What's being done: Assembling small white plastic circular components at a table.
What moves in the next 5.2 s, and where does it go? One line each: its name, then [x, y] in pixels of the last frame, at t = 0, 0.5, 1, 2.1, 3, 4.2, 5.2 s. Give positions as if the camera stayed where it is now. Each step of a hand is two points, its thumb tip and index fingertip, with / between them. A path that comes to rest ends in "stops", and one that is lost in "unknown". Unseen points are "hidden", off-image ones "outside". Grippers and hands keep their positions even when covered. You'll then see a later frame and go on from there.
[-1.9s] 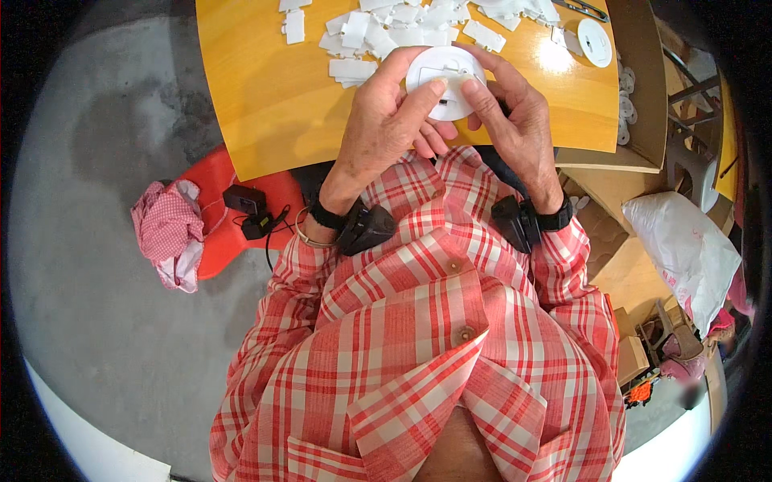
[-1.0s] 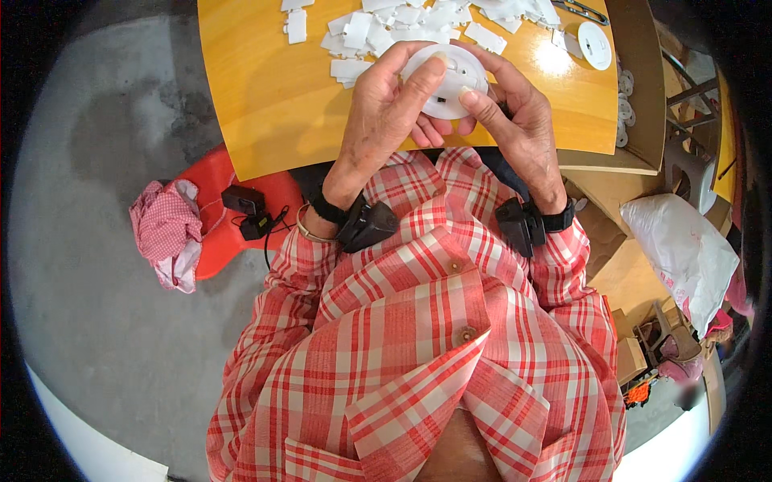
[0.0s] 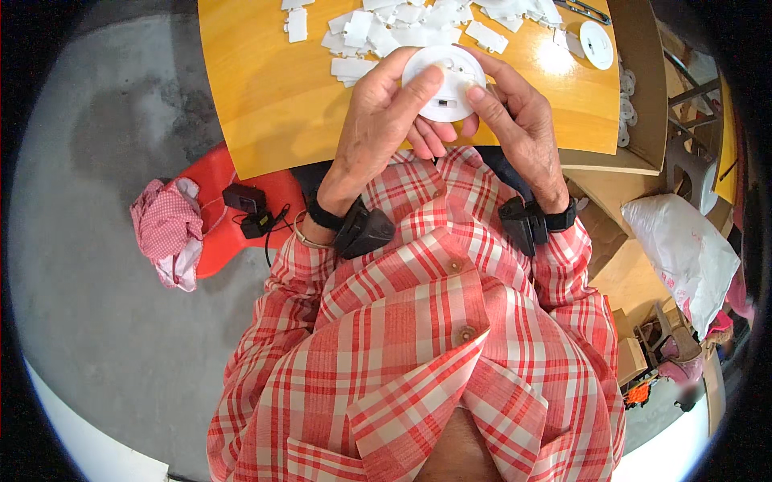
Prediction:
white round plastic disc: [444, 83] [439, 86] [434, 85] [434, 86] [441, 91] [433, 71] [453, 82]
thin metal pick tool: [498, 116] [498, 111] [497, 106] [471, 96] [463, 93] hidden hidden
left hand: [440, 72]/[447, 69] [450, 85]/[444, 68] [441, 84]/[438, 65] [438, 93]/[437, 64] [443, 101]/[444, 73] [437, 83]/[434, 42] [451, 82]/[447, 60]
right hand: [470, 93]/[458, 58] [465, 93]/[456, 60] [461, 91]/[448, 62] [480, 111]/[489, 107] [486, 123]/[487, 113] [520, 81]/[527, 120] [470, 89]/[468, 66]

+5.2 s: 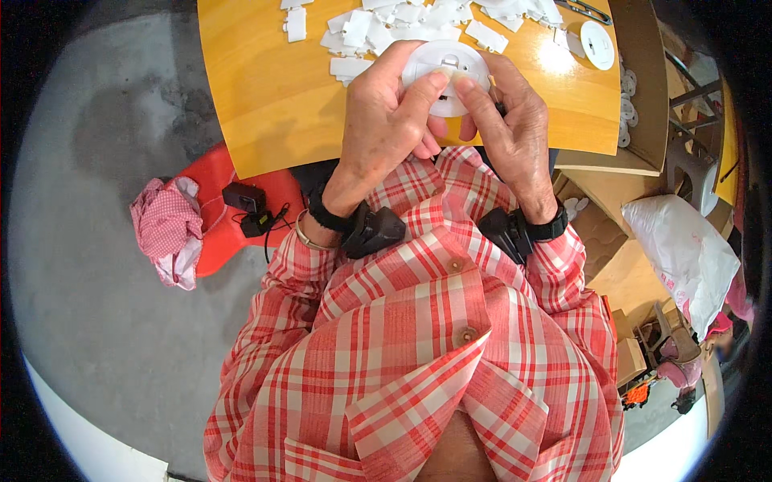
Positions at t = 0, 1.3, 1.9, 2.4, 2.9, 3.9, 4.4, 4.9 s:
white round plastic disc: [445, 78] [461, 80] [547, 49] [666, 221] hidden hidden hidden hidden
white round plastic disc: hidden hidden outside outside outside [381, 387] [471, 375] [458, 384]
left hand: [442, 79]/[439, 57] [449, 67]/[459, 64] [543, 40]/[532, 29] outside outside [333, 444]/[372, 435] [460, 427]/[479, 404] [439, 434]/[452, 411]
right hand: [462, 85]/[460, 62] [490, 79]/[471, 67] [576, 64]/[554, 36] [664, 231]/[661, 222] [570, 245]/[569, 247] [576, 343]/[574, 327] [485, 428]/[487, 411] [458, 426]/[458, 411]

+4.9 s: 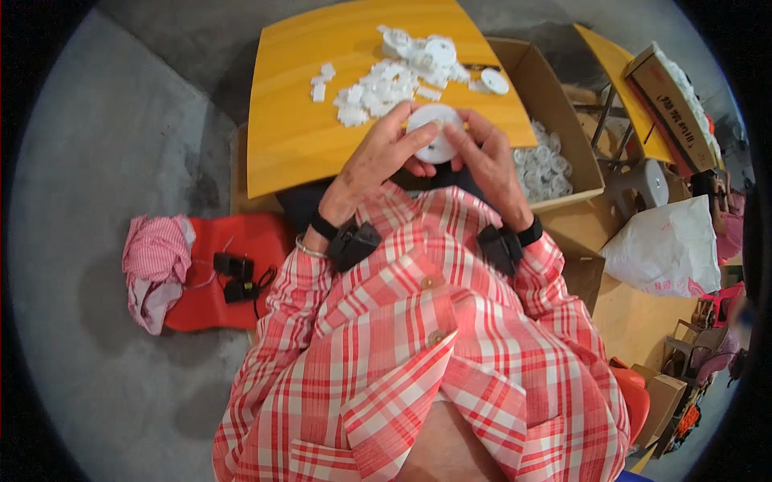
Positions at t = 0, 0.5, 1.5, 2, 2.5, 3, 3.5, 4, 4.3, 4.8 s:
white round plastic disc: [435, 133] [431, 137] [459, 132] [438, 135] [437, 140] [433, 146] [438, 141] [448, 133] [448, 134] [445, 144]
left hand: [423, 118]/[432, 120] [431, 138]/[434, 128] [475, 124]/[468, 126] [453, 125]/[450, 123] [448, 130]/[447, 129] [442, 136]/[443, 135] [446, 136]/[442, 127] [455, 131]/[448, 119] [456, 125]/[453, 126] [455, 141]/[451, 136]
right hand: [449, 129]/[441, 123] [456, 132]/[440, 118] [483, 138]/[473, 117] [453, 144]/[451, 121] [453, 149]/[448, 121] [450, 156]/[444, 126] [459, 142]/[449, 121] [465, 136]/[460, 113] [476, 129]/[462, 116] [462, 149]/[457, 131]

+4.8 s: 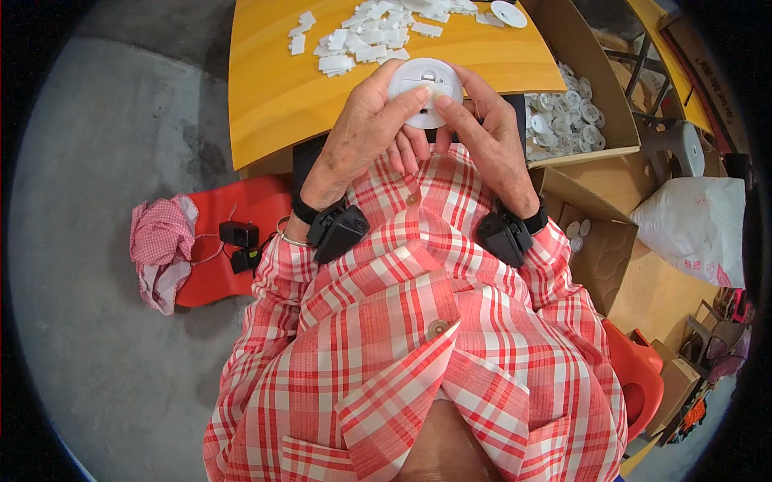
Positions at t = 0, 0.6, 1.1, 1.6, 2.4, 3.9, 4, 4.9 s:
white round plastic disc: [425, 93] [473, 40] [580, 88] [596, 160] hidden hidden hidden hidden
white round plastic disc: outside outside outside outside [337, 6] [449, 74] stops
left hand: [425, 89]/[426, 80] [478, 23]/[468, 35] outside outside outside [433, 46]/[446, 52] [437, 48]/[445, 47] [452, 58]/[450, 42]
right hand: [441, 100]/[436, 72] [500, 45]/[481, 26] [591, 94]/[584, 81] [601, 163]/[597, 159] [532, 214]/[531, 218] [463, 56]/[464, 52] [464, 55]/[464, 49] [463, 67]/[464, 50]

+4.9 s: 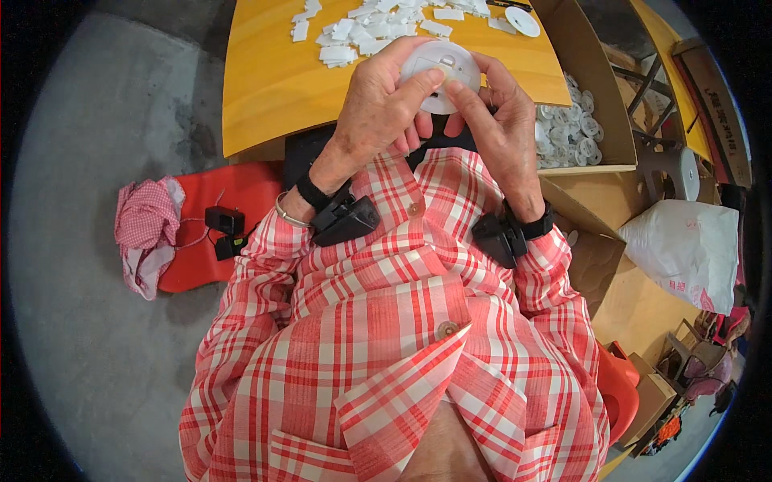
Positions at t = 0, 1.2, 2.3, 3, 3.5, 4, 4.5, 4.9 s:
white round plastic disc: [440, 77] [432, 70] [461, 78] [463, 83] [473, 59] [475, 31] [558, 43] [611, 96]
left hand: [436, 77]/[437, 52] [412, 43]/[439, 48] [454, 76]/[457, 52] [468, 86]/[462, 58] [469, 56]/[469, 42] [477, 26]/[474, 20] [499, 1]/[484, 5] outside
right hand: [451, 88]/[455, 63] [456, 79]/[444, 58] [480, 88]/[469, 73] [484, 95]/[473, 74] [491, 67]/[476, 67] [487, 39]/[479, 42] [565, 49]/[548, 51] [616, 104]/[602, 99]

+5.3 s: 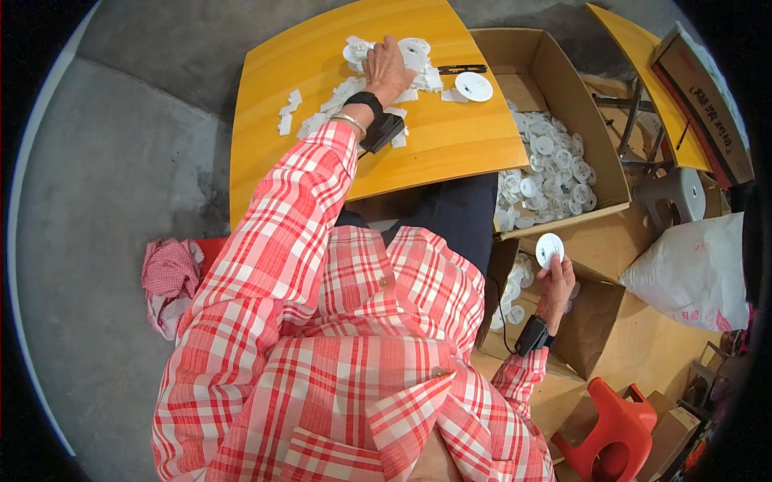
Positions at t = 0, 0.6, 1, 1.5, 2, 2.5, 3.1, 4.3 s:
white round plastic disc: [411, 55] [365, 79] [339, 148] [370, 175] [390, 187] [374, 167] [362, 129] [372, 130]
thin metal pick tool: hidden [514, 309] hidden hidden hidden hidden hidden [436, 135]
left hand: [411, 74]/[390, 47] [323, 97]/[325, 87] [271, 182]/[288, 171] [304, 229]/[309, 199] [330, 223]/[334, 199] [317, 213]/[327, 196] [292, 186]/[303, 173] [325, 159]/[330, 139]
right hand: [555, 254]/[549, 252] [502, 302]/[498, 306] [474, 310]/[470, 316] [443, 227]/[442, 224] [344, 224]/[345, 204] [335, 224]/[342, 204] [310, 247]/[313, 231] [414, 141]/[404, 148]

